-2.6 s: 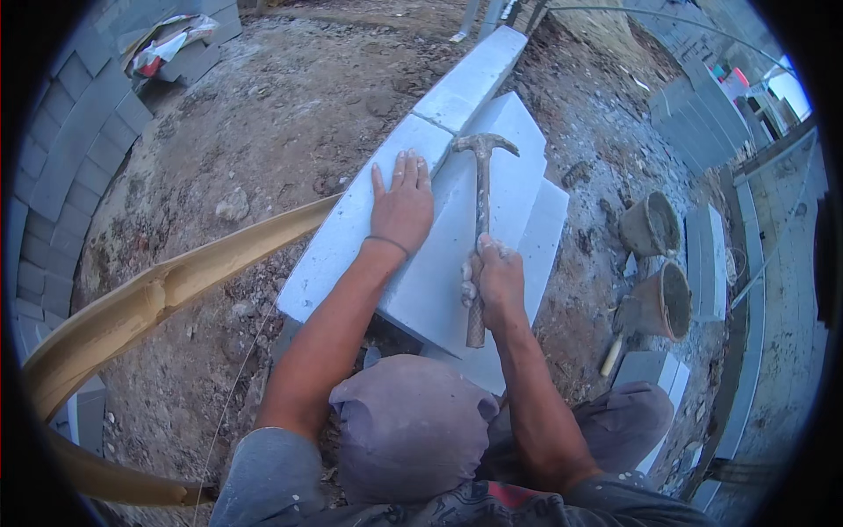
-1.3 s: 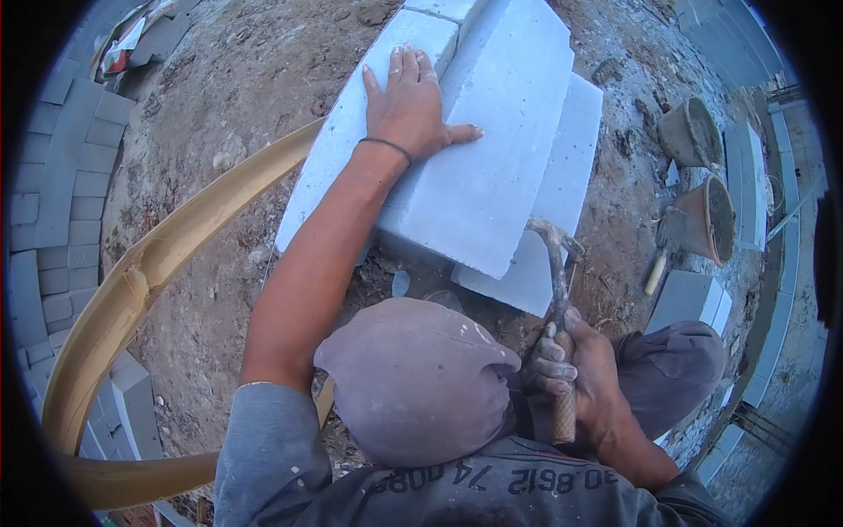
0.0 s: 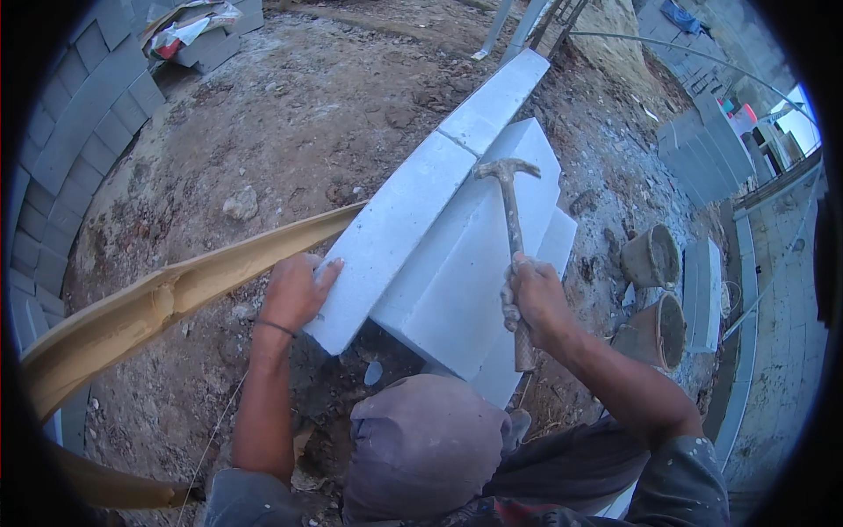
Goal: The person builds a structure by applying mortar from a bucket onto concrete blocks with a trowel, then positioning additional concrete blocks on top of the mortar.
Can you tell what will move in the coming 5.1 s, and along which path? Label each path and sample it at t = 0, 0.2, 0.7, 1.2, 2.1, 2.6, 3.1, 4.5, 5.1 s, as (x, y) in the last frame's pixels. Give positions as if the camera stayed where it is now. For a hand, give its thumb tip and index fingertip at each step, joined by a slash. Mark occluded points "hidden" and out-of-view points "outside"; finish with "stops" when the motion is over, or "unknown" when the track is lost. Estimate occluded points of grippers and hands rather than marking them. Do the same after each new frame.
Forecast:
claw hammer: (515, 244) (516, 241) (525, 234) (597, 233) (544, 113) (553, 107) (592, 163) (581, 349) (581, 349)
trowel with pale wooden handle: (618, 357) (618, 357) (618, 357) (618, 357) (618, 357) (618, 357) (618, 357) (612, 357) (605, 285)
left hand: (338, 264)/(319, 276) (339, 263)/(321, 273) (334, 262)/(316, 274) (443, 206)/(449, 178) (466, 157)/(466, 119) unknown
right hand: (519, 255)/(511, 280) (516, 257)/(511, 282) (526, 249)/(521, 271) (598, 258)/(596, 272) (544, 114)/(542, 111) (547, 108)/(546, 105) (585, 169)/(581, 179) (603, 375)/(606, 381) (612, 320)/(608, 314)

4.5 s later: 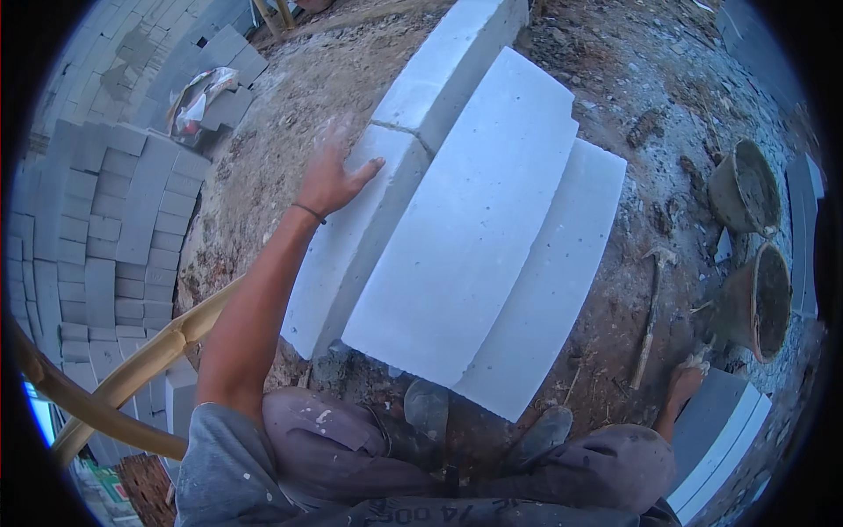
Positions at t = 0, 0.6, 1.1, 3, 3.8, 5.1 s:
trowel with pale wooden handle: (705, 332) (655, 253) (492, 101) (518, 106) (620, 130) (751, 183)
left hand: (378, 165)/(345, 120) (388, 147)/(377, 149) (395, 140)/(394, 132) (382, 141)/(363, 125) (415, 144)/(418, 120) (517, 260)/(559, 230)
right hand: (691, 357)/(696, 365) (665, 305)/(665, 294) (477, 114)/(483, 117) (495, 111)/(505, 116) (606, 140)/(610, 150) (752, 207)/(757, 206)

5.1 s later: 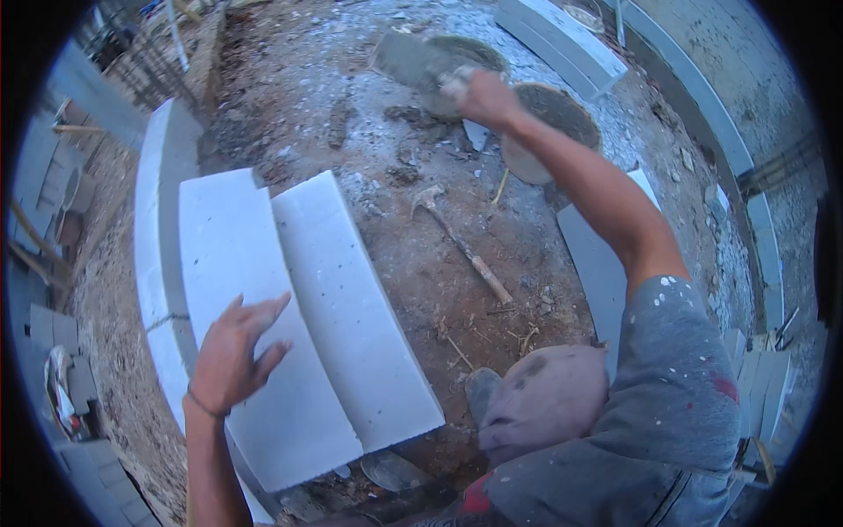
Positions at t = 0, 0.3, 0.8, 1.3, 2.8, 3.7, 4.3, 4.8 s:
trowel with pale wooden handle: (432, 72) (552, 62) (500, 174) (653, 359) (128, 347) (248, 254) (242, 263) (236, 272)
left hand: (281, 347)/(283, 300) (279, 366)/(283, 311) (327, 450)/(313, 390) outside outside outside outside unknown
right hand: (452, 87)/(460, 80) (567, 83)/(579, 85) (542, 177)/(549, 161) (675, 365)/(686, 362) (149, 397)/(164, 394) (233, 243)/(244, 255) (253, 215)/(248, 243) (222, 270)/(228, 276)

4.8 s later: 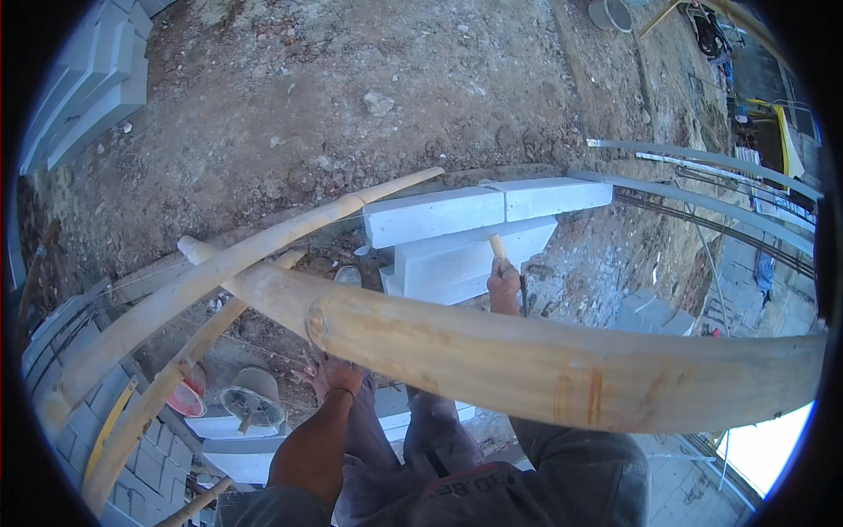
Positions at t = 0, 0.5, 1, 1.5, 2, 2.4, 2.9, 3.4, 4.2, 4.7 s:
trowel with pale wooden handle: (507, 267) (504, 266) (501, 263) (486, 270) (546, 248) (523, 152) (510, 158) (518, 157) (516, 165) (505, 170)
right hand: (511, 260)/(506, 257) (506, 259)/(500, 256) (503, 253)/(496, 252) (511, 279)/(501, 275) (545, 271)/(550, 271) (542, 163)/(546, 166) (544, 177)/(548, 174) (528, 160)/(529, 152) (534, 159)/(543, 155) (508, 159)/(517, 154)

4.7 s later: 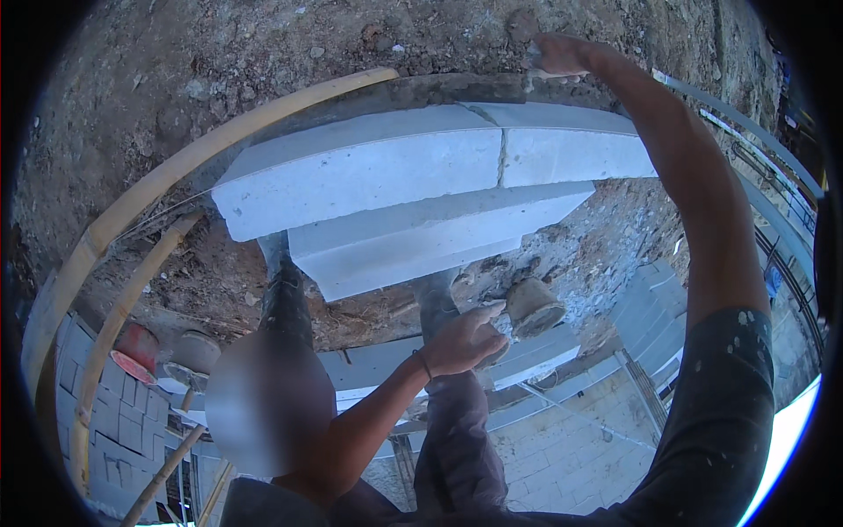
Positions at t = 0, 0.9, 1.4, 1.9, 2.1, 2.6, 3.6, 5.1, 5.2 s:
trowel with pale wooden handle: (516, 82) (519, 87) (553, 84) (532, 93) (546, 103) (639, 170) (524, 261) (494, 230) (481, 227)
left hand: (503, 339)/(497, 305) (503, 322)/(493, 287) (505, 314)/(496, 279) (502, 313)/(494, 278) (493, 287)/(487, 264) (440, 227)/(460, 212) (435, 206)/(459, 191) (433, 202)/(453, 193) (424, 209)/(438, 204)
right hand: (525, 63)/(543, 58) (527, 72)/(552, 68) (562, 63)/(584, 58) (538, 68)/(558, 61) (567, 79)/(586, 68) (634, 217)/(628, 185) (519, 242)/(519, 242) (502, 277)/(505, 268) (483, 276)/(487, 266)

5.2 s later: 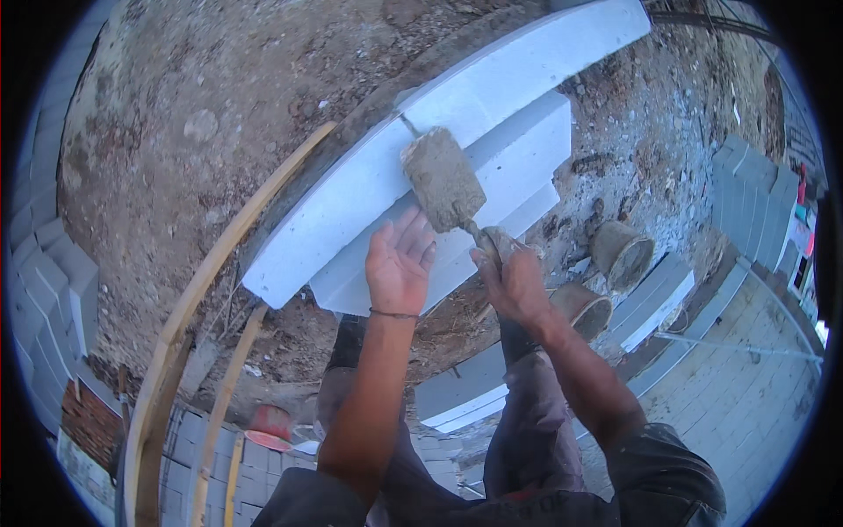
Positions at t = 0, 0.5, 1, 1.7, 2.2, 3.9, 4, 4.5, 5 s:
trowel with pale wooden handle: (458, 208) (433, 289) (596, 310) (580, 344) hidden hidden hidden hidden hidden
trowel coated in light grey mortar: hidden hidden hidden hidden hidden (322, 426) (325, 425) (326, 425) (314, 442)
left hand: (383, 223)/(410, 208) (307, 274)/(322, 263) (394, 311)/(397, 296) (338, 492)/(333, 479) (389, 455)/(376, 442) (382, 458)/(386, 449) (382, 459)/(386, 449) (380, 464)/(382, 452) (378, 457)/(374, 447)
right hand: (478, 254)/(485, 241) (462, 296)/(445, 319) (613, 306)/(604, 298) (581, 357)/(583, 362) (624, 266)/(622, 266) (311, 428)/(309, 422) (313, 427)/(311, 421) (309, 424)/(306, 419) (333, 452)/(326, 437)

